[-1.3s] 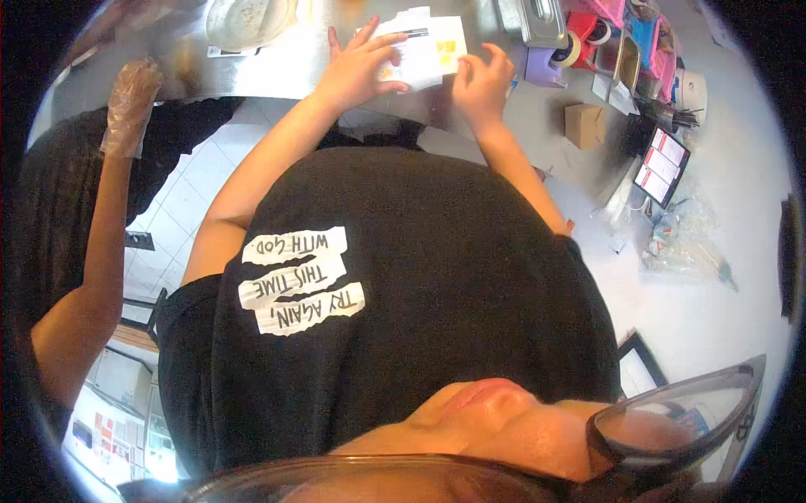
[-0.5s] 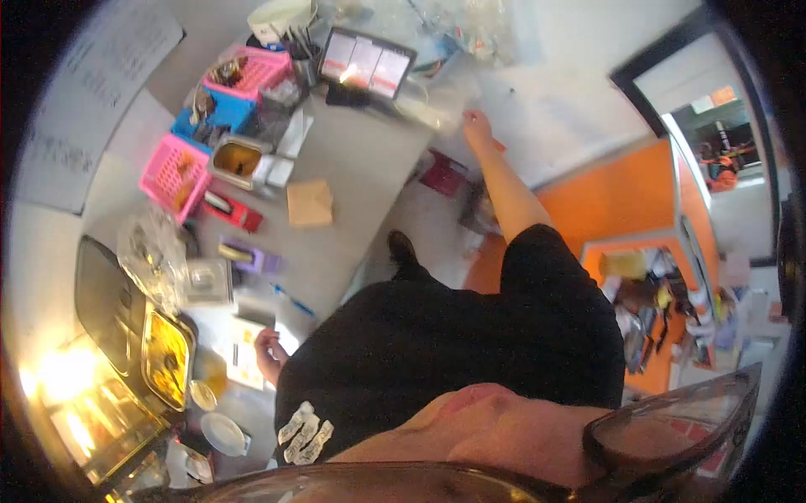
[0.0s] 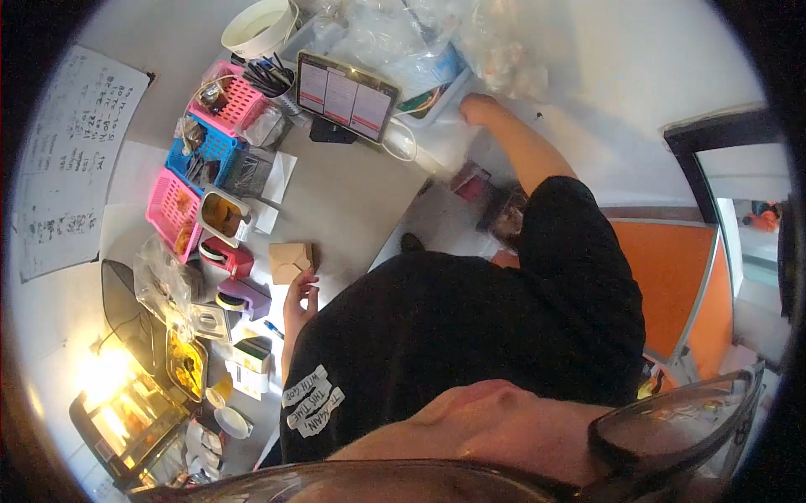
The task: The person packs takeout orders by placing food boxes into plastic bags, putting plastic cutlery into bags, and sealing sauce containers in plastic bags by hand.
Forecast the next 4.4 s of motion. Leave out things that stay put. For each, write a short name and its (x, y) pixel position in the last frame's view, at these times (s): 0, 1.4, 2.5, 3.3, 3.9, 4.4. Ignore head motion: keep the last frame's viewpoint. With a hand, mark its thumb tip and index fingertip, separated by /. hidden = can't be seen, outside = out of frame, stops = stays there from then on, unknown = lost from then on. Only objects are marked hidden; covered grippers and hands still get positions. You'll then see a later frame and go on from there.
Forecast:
clear plastic takeout bag: (443, 136) (339, 167) (302, 359) (348, 340) (335, 351) (323, 360)
flat clear plastic bags: (443, 136) (365, 138) (339, 250) (328, 237) stops
left hand: (313, 290)/(309, 272) (302, 192)/(302, 187) (263, 393)/(274, 372) (300, 355)/(299, 341) (337, 348)/(336, 336) (315, 404)/(320, 398)
right hand: (469, 113)/(471, 115) (301, 73)/(314, 83) (369, 293)/(337, 285) (395, 315)/(402, 292) (438, 340)/(441, 336) (341, 294)/(344, 296)

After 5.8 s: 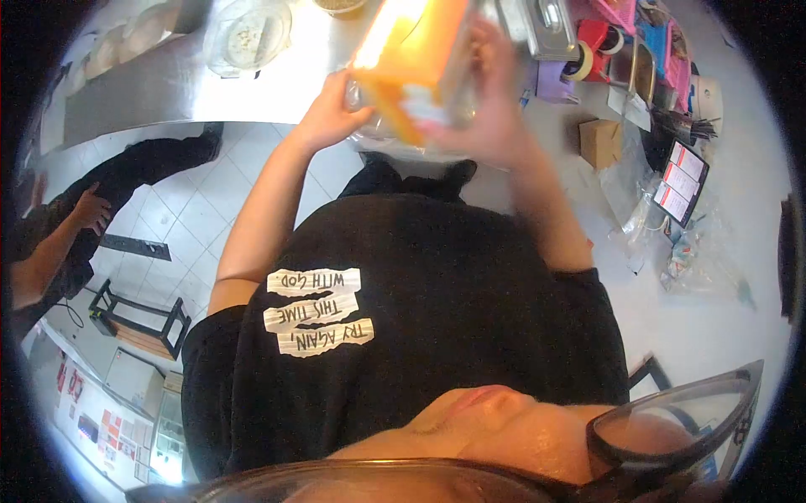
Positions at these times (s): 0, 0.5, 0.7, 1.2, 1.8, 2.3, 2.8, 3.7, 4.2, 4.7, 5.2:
white and yellow food box with receipt: (413, 63) (435, 118) (437, 119) (432, 109) stops
small brown paper box: (601, 142) (601, 142) (601, 142) (598, 138) (514, 135) (424, 110) stops
clear plastic takeout bag: (403, 126) (426, 111) (420, 106) (422, 113) (420, 116) (422, 109) (458, 113) stops
large crumpled clear plastic bag: hidden hidden hidden hidden hidden hidden hidden (695, 200) (717, 213) (693, 192) (693, 188)
left hand: (369, 108)/(363, 68) (370, 129)/(373, 61) (359, 132)/(364, 61) (357, 110)/(317, 73) (365, 122)/(361, 80) (369, 100)/(366, 100) (322, 56)/(342, 28) (701, 218)/(726, 198) (733, 206)/(722, 187) (735, 225)/(730, 218) (721, 232)/(727, 213)
right hand: (424, 125)/(465, 28) (435, 154)/(411, 99) (436, 153)/(411, 99) (579, 130)/(618, 126) (516, 173)/(543, 123) (482, 132)/(484, 130) (574, 132)/(575, 123) (719, 233)/(718, 235) (743, 313)/(750, 308) (729, 256)/(732, 256) (734, 267)/(736, 256)

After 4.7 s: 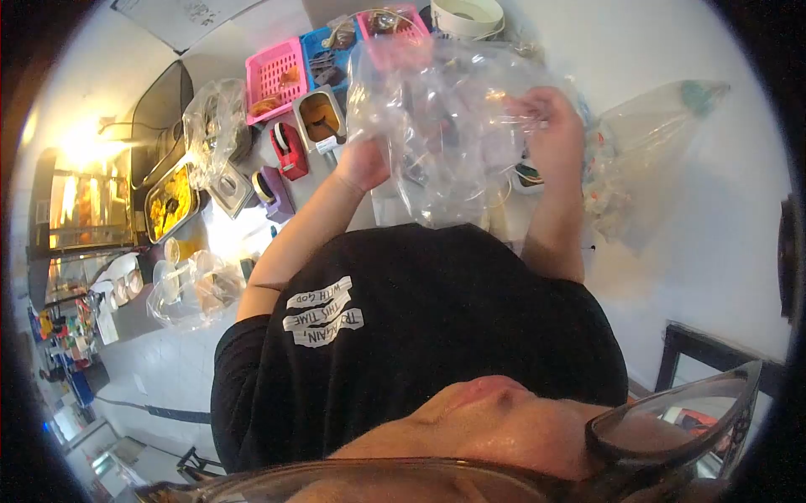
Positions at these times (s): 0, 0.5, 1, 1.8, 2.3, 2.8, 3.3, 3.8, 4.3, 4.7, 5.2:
clear plastic takeout bag: (195, 289) (195, 289) (195, 289) (195, 289) (195, 289) (195, 289) (195, 289) (195, 289) (195, 289) (189, 310) (191, 318)
large crumpled clear plastic bag: (441, 126) (414, 131) (378, 163) (559, 81) (550, 75) hidden hidden hidden hidden hidden hidden
black plastic cutlery: hidden hidden hidden hidden (450, 53) (460, 52) (465, 55) (450, 67) (337, 62) (189, 319) hidden
left hand: (378, 103)/(415, 93) (378, 142)/(384, 109) (292, 143)/(314, 128) (304, 132)/(313, 116) (284, 220)/(294, 204) (230, 310)/(231, 296) (168, 328)/(168, 317) (172, 321)/(174, 310) (170, 325)/(165, 304) (179, 342)/(165, 318) (187, 336)/(168, 311)
right hand: (505, 111)/(515, 99) (446, 124)/(438, 108) (461, 183)/(459, 186) (590, 87)/(607, 81) (455, 43)/(461, 37) (473, 32)/(484, 24) (485, 45)/(505, 45) (454, 48)/(474, 47) (357, 54)/(365, 46) (193, 326)/(187, 315) (197, 339)/(185, 324)

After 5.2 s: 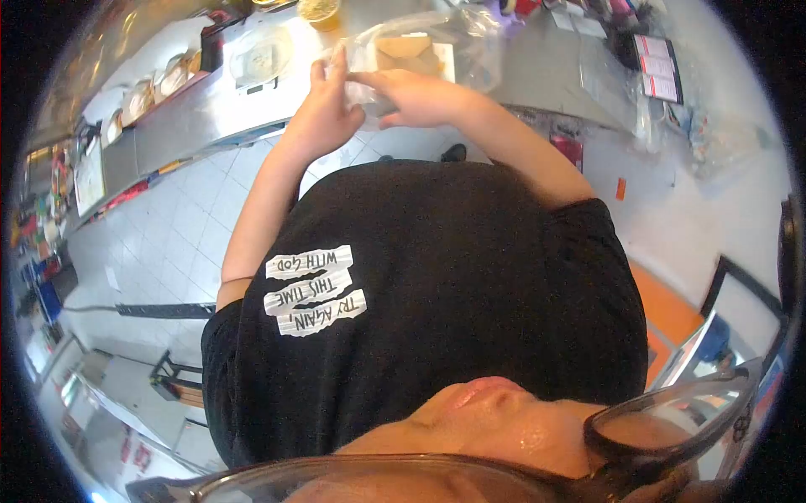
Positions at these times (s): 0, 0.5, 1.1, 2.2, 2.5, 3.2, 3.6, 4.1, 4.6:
clear plastic takeout bag: (416, 63) (480, 58) stops
bunch of wrapped black plastic spoons: hidden hidden hidden hidden hidden hidden (537, 97) (527, 97) (557, 122)
left hand: (354, 102)/(340, 46) (531, 148)/(547, 147) (563, 117)/(585, 103) unknown
right hand: (377, 111)/(356, 83) (498, 237)/(498, 238) (540, 130)/(536, 132) unknown

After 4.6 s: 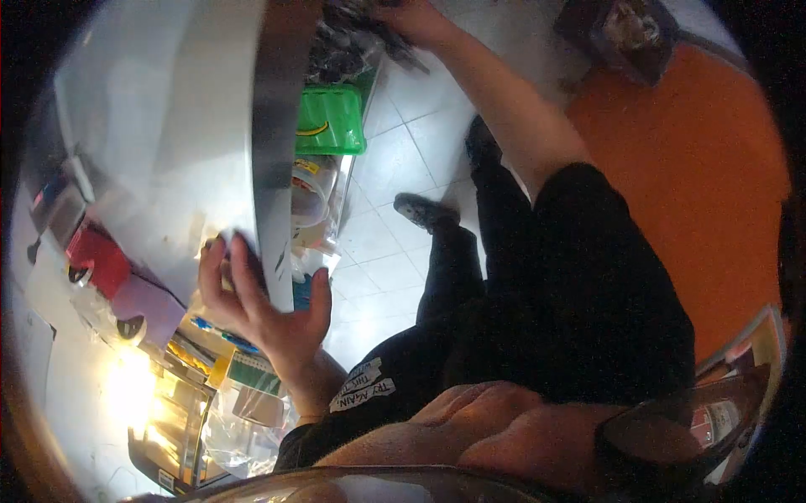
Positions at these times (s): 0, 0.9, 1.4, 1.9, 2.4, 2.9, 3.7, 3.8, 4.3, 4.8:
bunch of wrapped black plastic spoons: (384, 31) (155, 358) (185, 260) (171, 371) (173, 346) (194, 354) (174, 337) (169, 328) (162, 313) (171, 304)
left hand: (320, 264)/(235, 232) (142, 384)/(133, 358) (158, 298)/(149, 278) (164, 339)/(168, 333) (152, 351)/(155, 331) (172, 363)/(173, 347) (157, 344)/(158, 326) (152, 351)/(154, 333) (153, 345)/(155, 325) (175, 333)/(171, 308)
right hand: (366, 2)/outside (129, 407)/(138, 356) (168, 219)/(181, 173) (120, 204)/(122, 136) (188, 355)/(190, 326) (211, 374)/(200, 339) (148, 317)/(119, 272) (164, 343)/(149, 298) (110, 309)/(108, 274) (133, 313)/(127, 276)

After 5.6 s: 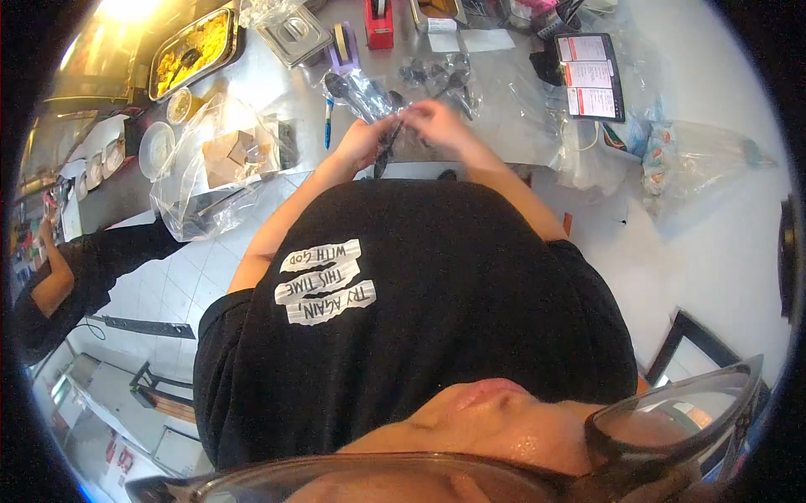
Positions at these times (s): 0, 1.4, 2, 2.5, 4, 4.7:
bunch of wrapped black plastic spoons: (371, 107) (419, 101) (467, 108) stops
bunch of wrapped black plastic cutlery: hidden hidden hidden (474, 150) (465, 173) (522, 227)
left hand: (391, 118)/(399, 115) (411, 149)/(409, 122) (417, 143)/(409, 113) (417, 149)/(405, 119) (429, 147)/(422, 120) (412, 138)/(412, 113)
right hand: (410, 110)/(418, 111) (405, 113)/(416, 107) (449, 206)/(448, 206) (483, 162)/(483, 163) (463, 172)/(455, 179) (537, 229)/(531, 225)

